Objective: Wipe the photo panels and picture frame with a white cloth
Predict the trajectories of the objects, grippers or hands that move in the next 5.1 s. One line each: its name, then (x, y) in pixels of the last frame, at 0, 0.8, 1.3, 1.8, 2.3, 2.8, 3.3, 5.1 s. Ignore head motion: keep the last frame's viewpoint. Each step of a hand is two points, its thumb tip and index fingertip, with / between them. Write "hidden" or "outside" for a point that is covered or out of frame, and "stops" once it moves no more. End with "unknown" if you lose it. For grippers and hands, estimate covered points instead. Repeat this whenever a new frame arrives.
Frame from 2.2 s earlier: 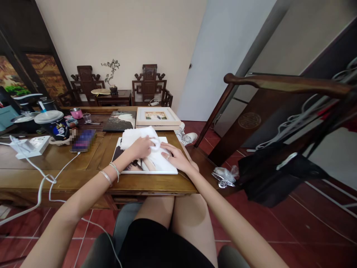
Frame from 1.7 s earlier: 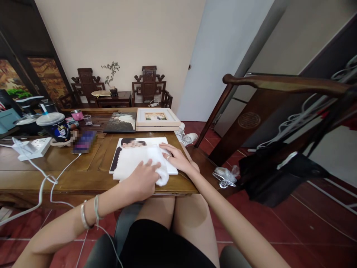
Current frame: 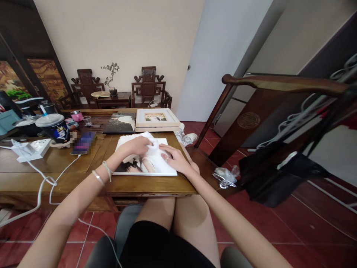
white cloth: (142, 143) (132, 139) (138, 165) (121, 163) (103, 161) (95, 153) (96, 152) (115, 152)
left hand: (144, 149)/(150, 153) (140, 151)/(146, 152) (140, 188)/(152, 188) unknown
right hand: (162, 154)/(156, 148) (162, 154)/(157, 148) (163, 155)/(157, 148) (162, 154)/(157, 148) (119, 179)/(123, 158) (123, 172)/(114, 172) (130, 167)/(116, 170) unknown

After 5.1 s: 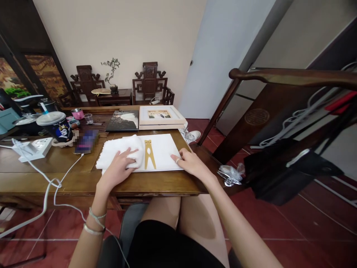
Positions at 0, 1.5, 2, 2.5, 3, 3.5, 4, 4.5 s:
white cloth: (120, 150) (117, 138) (118, 155) (122, 138) (119, 156) (122, 135) (118, 163) (124, 137)
left hand: (134, 167)/(136, 167) (122, 150)/(131, 151) (118, 172)/(130, 175) (126, 150)/(133, 153) (121, 174)/(131, 177) (135, 145)/(134, 145) (132, 183)/(131, 183) (139, 145)/(135, 147)

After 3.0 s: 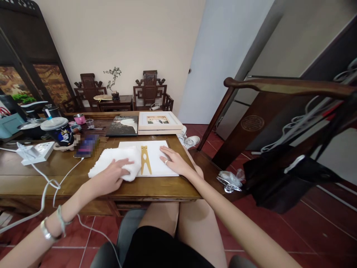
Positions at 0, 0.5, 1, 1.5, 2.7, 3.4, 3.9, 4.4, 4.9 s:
white cloth: (117, 160) (122, 140) (117, 167) (123, 141) (133, 141) (136, 162) (134, 142) (135, 164) (137, 140)
left hand: (118, 177)/(129, 181) (133, 149)/(133, 149) (129, 186)/(128, 186) (137, 150)/(133, 151) (149, 148)/(147, 150) (157, 180)/(154, 177) (152, 149)/(149, 149) (155, 186)/(151, 183) (157, 144)/(151, 146)

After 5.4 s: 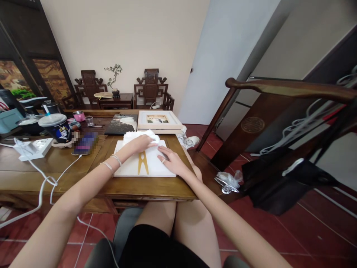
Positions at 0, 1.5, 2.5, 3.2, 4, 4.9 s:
white cloth: hidden (140, 151) (157, 169) (141, 141) (141, 153) (140, 166)
right hand: (159, 155)/(156, 149) (162, 155)/(155, 148) (169, 144)/(160, 145) (161, 157)/(156, 149) stops

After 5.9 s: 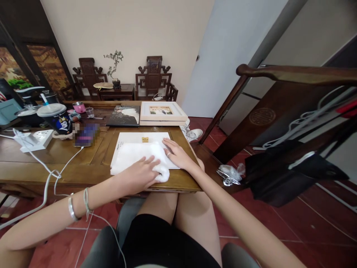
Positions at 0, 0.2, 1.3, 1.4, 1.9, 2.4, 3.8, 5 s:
white cloth: (139, 156) (139, 144) (134, 138) (130, 134) (116, 155) (121, 135) (116, 142) (140, 132)
left hand: (158, 178)/(156, 177) (156, 160)/(153, 158) (145, 152)/(147, 154) (138, 146)/(144, 147) (118, 175)/(130, 176) (128, 149)/(133, 153) (123, 155)/(127, 160) (146, 135)/(146, 139)

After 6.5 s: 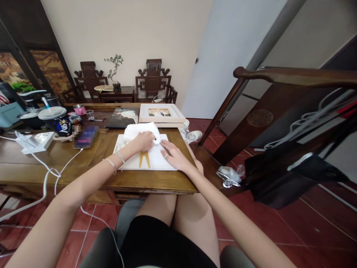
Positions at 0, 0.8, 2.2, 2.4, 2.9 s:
white cloth: (141, 134) (140, 137) (139, 148) (144, 161) (145, 138)
left hand: (149, 141)/(150, 142) (148, 147)/(154, 145) (151, 166)/(152, 166) (156, 180)/(155, 179) (154, 147)/(158, 149)
right hand: (161, 150)/(157, 143) (161, 150)/(157, 143) (162, 150)/(157, 143) (163, 150)/(157, 143) (168, 142)/(164, 136)

